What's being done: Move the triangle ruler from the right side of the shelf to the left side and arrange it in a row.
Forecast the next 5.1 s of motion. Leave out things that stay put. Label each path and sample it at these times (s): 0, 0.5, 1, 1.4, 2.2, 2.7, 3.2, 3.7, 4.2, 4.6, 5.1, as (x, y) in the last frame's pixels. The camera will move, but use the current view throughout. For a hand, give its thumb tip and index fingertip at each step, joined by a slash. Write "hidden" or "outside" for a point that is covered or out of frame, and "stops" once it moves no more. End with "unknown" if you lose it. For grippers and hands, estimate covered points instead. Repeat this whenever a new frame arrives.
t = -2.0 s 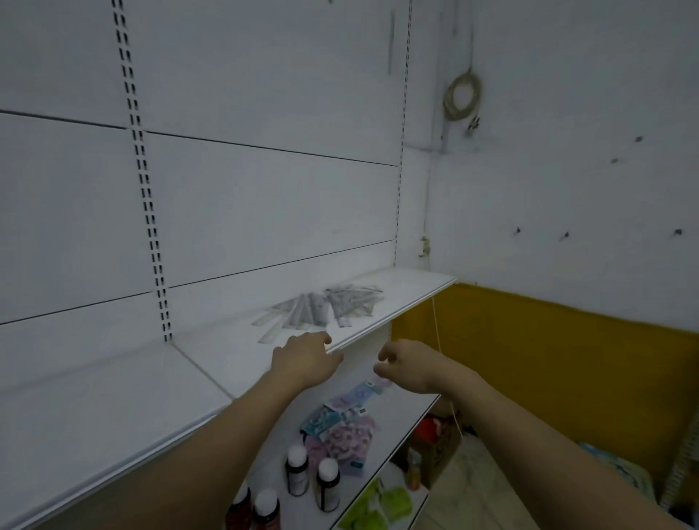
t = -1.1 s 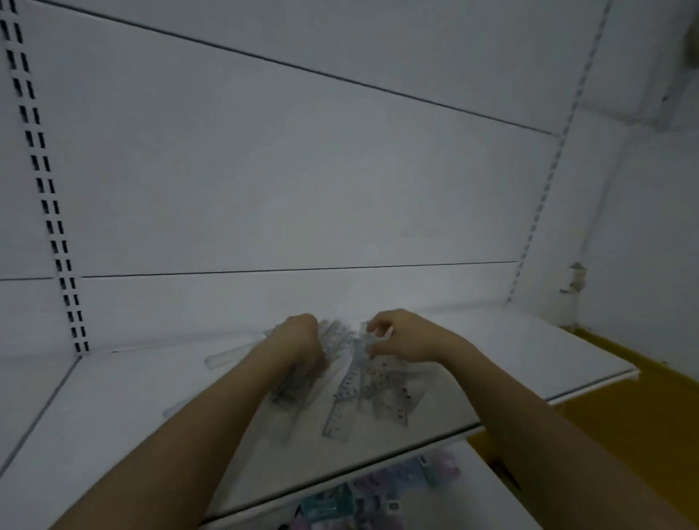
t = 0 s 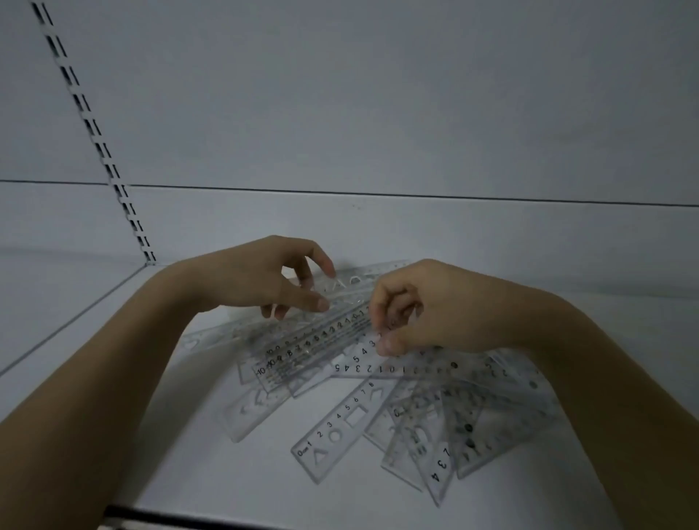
clear stencil straight ruler: (311, 291) (289, 264) (122, 263) outside outside outside outside outside outside outside outside
small clear numbered triangle ruler: (371, 360) (397, 246) (201, 271) outside outside outside outside stops
left hand: (331, 304)/(337, 278) (314, 282)/(320, 252) (52, 297)/(57, 258) outside outside outside outside outside outside outside outside
right hand: (373, 354)/(373, 333) (400, 228)/(389, 226) (188, 304)/(212, 232) outside outside outside outside outside outside outside outside

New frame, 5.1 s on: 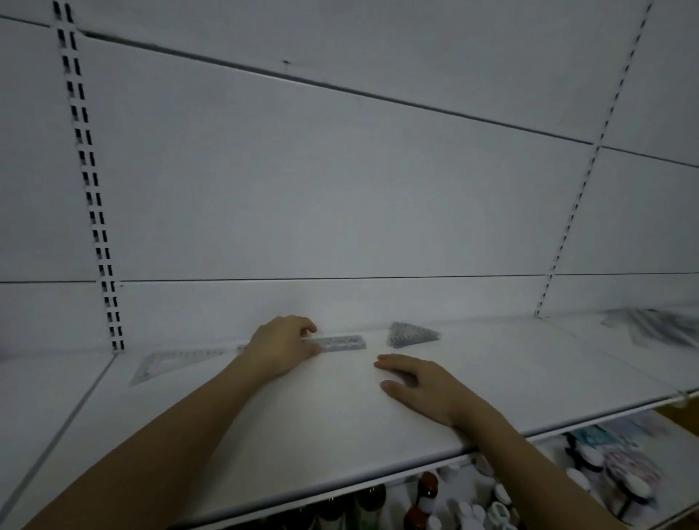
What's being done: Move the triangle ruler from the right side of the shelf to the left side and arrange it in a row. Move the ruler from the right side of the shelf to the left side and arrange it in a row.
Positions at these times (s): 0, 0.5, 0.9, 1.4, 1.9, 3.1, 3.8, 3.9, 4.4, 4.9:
clear stencil straight ruler: (303, 344) (287, 338) (287, 338) hidden hidden hidden hidden hidden hidden hidden
clear numbered straight ruler: hidden hidden hidden hidden hidden (690, 309) (689, 302) (692, 301) outside outside
long clear triangle ruler: hidden hidden hidden hidden hidden (682, 307) (659, 297) (660, 296) (673, 298) (682, 336)
left hand: (320, 345)/(314, 329) (452, 370)/(433, 351) outside/(663, 379) outside outside (656, 317)/(654, 317) (658, 303)/(648, 303) (666, 307)/(647, 301) (666, 322)/(647, 310) outside/(684, 370)
right hand: (385, 381)/(376, 361) (452, 376)/(449, 362) outside outside outside (676, 304)/(676, 308) (660, 291)/(652, 286) (659, 291)/(652, 286) (682, 307)/(662, 291) outside/(666, 327)

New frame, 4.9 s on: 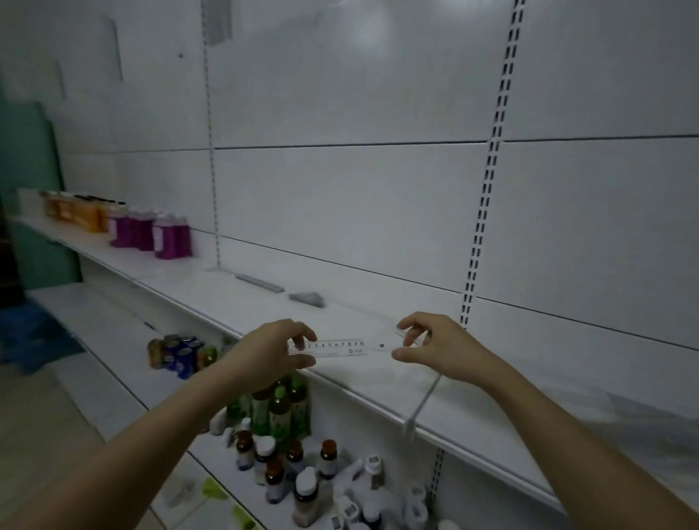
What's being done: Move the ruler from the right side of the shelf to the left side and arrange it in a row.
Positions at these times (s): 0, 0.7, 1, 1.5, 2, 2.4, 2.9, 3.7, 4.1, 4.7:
clear numbered straight ruler: (297, 349) (137, 288) (153, 267) (202, 253) (230, 263) (241, 268) (226, 264) (206, 260) stops
long clear triangle ruler: (398, 340) (230, 280) (230, 264) (248, 255) (251, 254) (251, 255) (241, 250) (203, 263) (191, 258) (187, 258)
left hand: (316, 358)/(319, 337) (167, 300)/(175, 288) (171, 281)/(179, 271) (220, 267)/(226, 262) (248, 274)/(256, 270) (256, 281)/(265, 277) (239, 275)/(249, 270) (189, 279)/(207, 276) (188, 277)/(204, 274) (205, 279)/(223, 277)
right hand: (391, 351)/(395, 329) (227, 287)/(237, 274) (225, 272)/(233, 264) (249, 262)/(258, 256) (263, 264)/(273, 261) (264, 264)/(275, 260) (250, 260)/(261, 255) (210, 270)/(220, 267) (208, 262)/(217, 261) (213, 276)/(227, 283)

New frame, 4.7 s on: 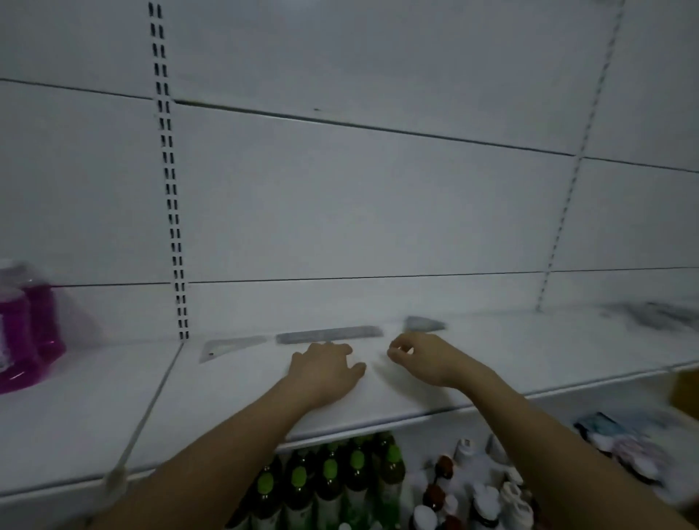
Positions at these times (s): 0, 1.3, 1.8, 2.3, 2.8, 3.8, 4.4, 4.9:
clear numbered straight ruler: hidden hidden hidden (659, 308) (650, 298) (645, 301) (676, 344) (679, 415)
small clear triangle ruler: hidden hidden hidden hidden (684, 310) (675, 294) (697, 306) (675, 332)
left hand: (366, 361)/(350, 346) outside (691, 322)/(677, 314) (664, 317)/(653, 314) (648, 295)/(650, 296) (666, 305)/(650, 297) outside outside
right hand: (388, 348)/(390, 350) outside outside outside (680, 312)/(662, 308) (675, 295)/(658, 287) outside/(673, 295) (688, 347)/(642, 314)

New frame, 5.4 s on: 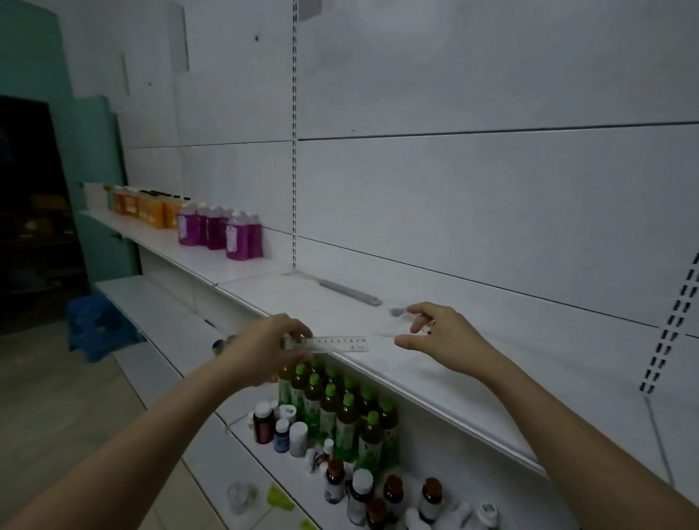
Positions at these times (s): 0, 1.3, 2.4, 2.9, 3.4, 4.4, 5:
clear numbered straight ruler: (300, 344) (339, 301) (348, 288) (325, 276) (324, 277) hidden hidden
small clear triangle ruler: (401, 326) (408, 309) (399, 305) (399, 305) (399, 305) hidden hidden
left hand: (311, 350)/(314, 334) (345, 308)/(353, 300) (351, 290)/(358, 285) (343, 291)/(354, 287) (356, 314)/(372, 310) outside outside
right hand: (395, 338)/(405, 309) (404, 310)/(422, 305) (337, 313)/(354, 304) (340, 312)/(354, 306) (373, 322)/(387, 328) outside outside

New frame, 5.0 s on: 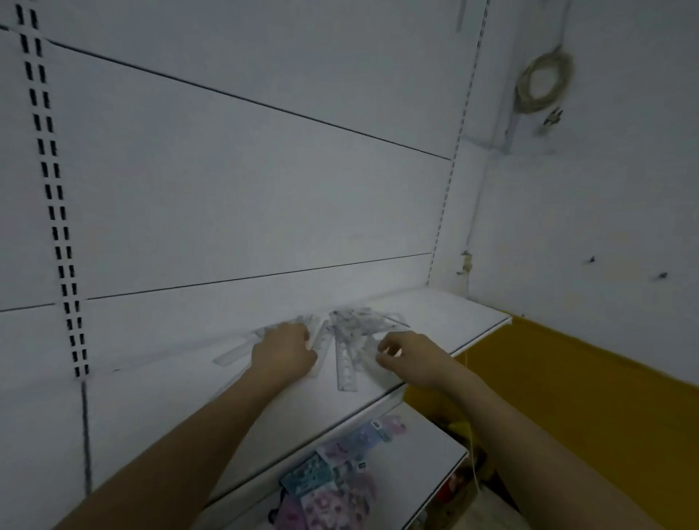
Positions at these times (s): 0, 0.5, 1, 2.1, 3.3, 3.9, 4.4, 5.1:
clear stencil straight ruler: hidden (280, 340) (301, 329) (146, 412) hidden hidden hidden hidden
small clear numbered triangle ruler: hidden hidden (373, 323) (257, 336) hidden outside outside hidden
left hand: (313, 352)/(308, 340) (299, 346)/(290, 340) (308, 316)/(307, 319) (175, 420)/(160, 389) unknown
right hand: (376, 353)/(378, 351) (372, 313)/(366, 309) (372, 328)/(366, 316) (253, 354)/(234, 326) unknown

